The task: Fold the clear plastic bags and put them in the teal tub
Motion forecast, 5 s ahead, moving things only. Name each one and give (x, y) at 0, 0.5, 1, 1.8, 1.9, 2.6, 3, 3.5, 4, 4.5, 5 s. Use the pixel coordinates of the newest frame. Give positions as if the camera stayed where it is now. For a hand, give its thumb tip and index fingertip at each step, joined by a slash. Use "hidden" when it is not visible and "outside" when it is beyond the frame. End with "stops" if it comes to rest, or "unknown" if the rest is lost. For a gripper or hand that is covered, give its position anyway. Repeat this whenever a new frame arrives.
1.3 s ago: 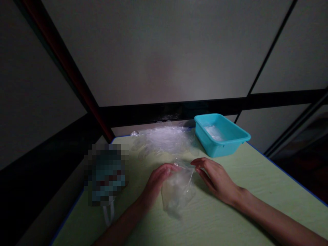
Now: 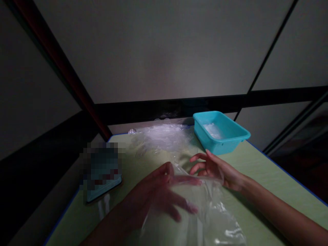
clear plastic bag: (192, 212) (183, 210) (183, 209) (183, 204) (183, 204) (179, 201) (179, 200) (183, 198) (182, 197) (183, 199) (179, 200)
left hand: (177, 175)/(173, 180) (174, 178)/(169, 181) (173, 181)/(169, 178) (153, 169)/(154, 158) (153, 167)/(154, 156) (170, 183)/(168, 167) (173, 188)/(169, 168) (173, 188)/(169, 168) (169, 183)/(167, 164) (180, 206)/(178, 178) (185, 222)/(177, 182)
right hand: (203, 150)/(193, 162) (201, 172)/(193, 159) (204, 177)/(194, 173) (213, 173)/(205, 170) (213, 171)/(204, 167) (176, 183)/(169, 166) (176, 190)/(170, 167) (190, 175)/(186, 156) (188, 173)/(186, 156) (185, 175)/(182, 156) (179, 193)/(175, 168)

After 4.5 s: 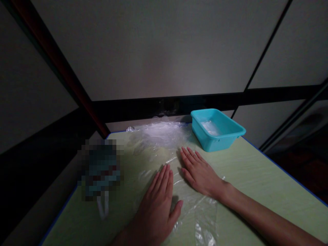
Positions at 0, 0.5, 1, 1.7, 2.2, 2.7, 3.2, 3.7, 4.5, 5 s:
clear plastic bag: (180, 193) (177, 195) (181, 193) (175, 195) (175, 193) (177, 195) (179, 197) (179, 193) (180, 187) (180, 187)
left hand: (178, 200)/(175, 173) (182, 216)/(174, 177) (182, 221)/(180, 176) outside unknown
right hand: (182, 170)/(180, 153) (177, 188)/(172, 164) (188, 179)/(184, 158) (184, 202)/(174, 174) (186, 203)/(176, 175) unknown

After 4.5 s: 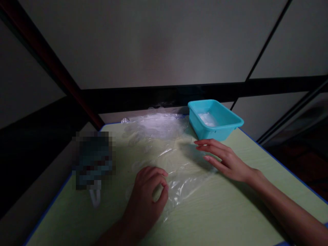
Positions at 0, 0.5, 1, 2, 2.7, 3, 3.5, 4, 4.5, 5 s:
clear plastic bag: (173, 178) (172, 177) (169, 174) (170, 172) (175, 175) (171, 179) (175, 182) (170, 186) stops
left hand: (163, 184)/(166, 192) (160, 183)/(167, 176) (176, 207)/(186, 191) (179, 227)/(187, 186) (168, 204)/(177, 171) (161, 184)/(168, 163) (167, 190)/(178, 169) (148, 168)/(151, 158) (148, 164)/(152, 156) (150, 169)/(153, 167)
right hand: (205, 159)/(196, 152) (199, 166)/(201, 172) (192, 175)/(192, 178) (203, 169)/(203, 177) (203, 157)/(202, 163) (189, 179)/(175, 166) (187, 178)/(175, 165) (187, 178)/(177, 171) (188, 179)/(177, 171) (187, 179)/(179, 170)

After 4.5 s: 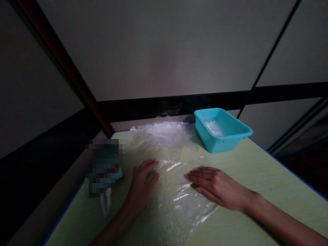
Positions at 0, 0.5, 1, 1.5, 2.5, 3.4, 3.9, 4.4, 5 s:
clear plastic bag: (178, 196) (179, 197) (180, 198) (182, 201) (181, 199) (181, 204) stops
left hand: (156, 173)/(160, 164) (159, 178)/(162, 176) (165, 178)/(163, 161) (173, 187)/(177, 176) (169, 186)/(174, 182) (172, 197)/(177, 176) (173, 200)/(178, 176) (173, 200)/(178, 176) (158, 180)/(164, 165)
right hand: (197, 190)/(186, 181) (196, 190)/(187, 180) (195, 188)/(189, 182) (195, 189)/(187, 183) (196, 190)/(186, 181) (184, 204)/(174, 171) unknown

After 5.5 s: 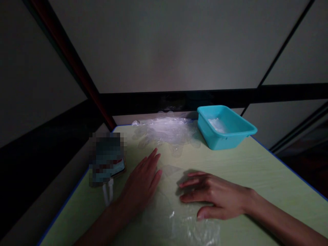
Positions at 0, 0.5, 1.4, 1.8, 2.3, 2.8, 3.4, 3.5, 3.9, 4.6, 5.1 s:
clear plastic bag: (177, 205) (186, 205) (180, 193) (180, 192) (177, 200) (181, 203) (183, 204) (183, 203) (177, 204) (177, 205) (178, 199)
left hand: (158, 171)/(161, 156) (180, 200)/(184, 185) (204, 243)/(212, 237) (204, 245)/(213, 231) outside/(215, 235) (160, 183)/(193, 189) (154, 163)/(186, 179) (149, 159)/(182, 174) (158, 169)/(188, 183) (160, 169)/(189, 186) (161, 170)/(189, 190)
right hand: (196, 225)/(179, 205) (202, 189)/(185, 185) (193, 179)/(183, 167) (192, 183)/(178, 166) (188, 214)/(170, 193) (212, 172)/(181, 159) (205, 178)/(182, 161) (202, 181)/(187, 166) outside outside (204, 207)/(205, 203)

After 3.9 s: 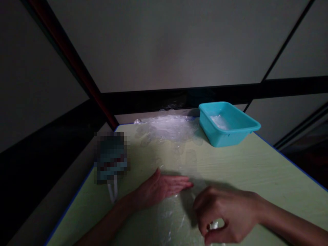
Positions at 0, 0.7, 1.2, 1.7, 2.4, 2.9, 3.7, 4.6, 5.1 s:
clear plastic bag: (181, 200) (180, 201) (181, 195) (182, 178) (179, 177) (179, 175) (180, 174) stops
left hand: (162, 166)/(191, 180) (163, 166)/(192, 182) (164, 167)/(192, 186) (173, 191)/(191, 185) (173, 169)/(189, 171) (169, 164)/(180, 164) (168, 168)/(152, 144) (182, 206)/(184, 168) (181, 211)/(187, 174)
right hand: (205, 241)/(210, 243) outside (208, 202)/(208, 199) (203, 169)/(204, 173) (197, 172)/(200, 181) (196, 170)/(196, 166) (199, 171)/(190, 167) (195, 216)/(183, 169) (195, 214)/(183, 172)

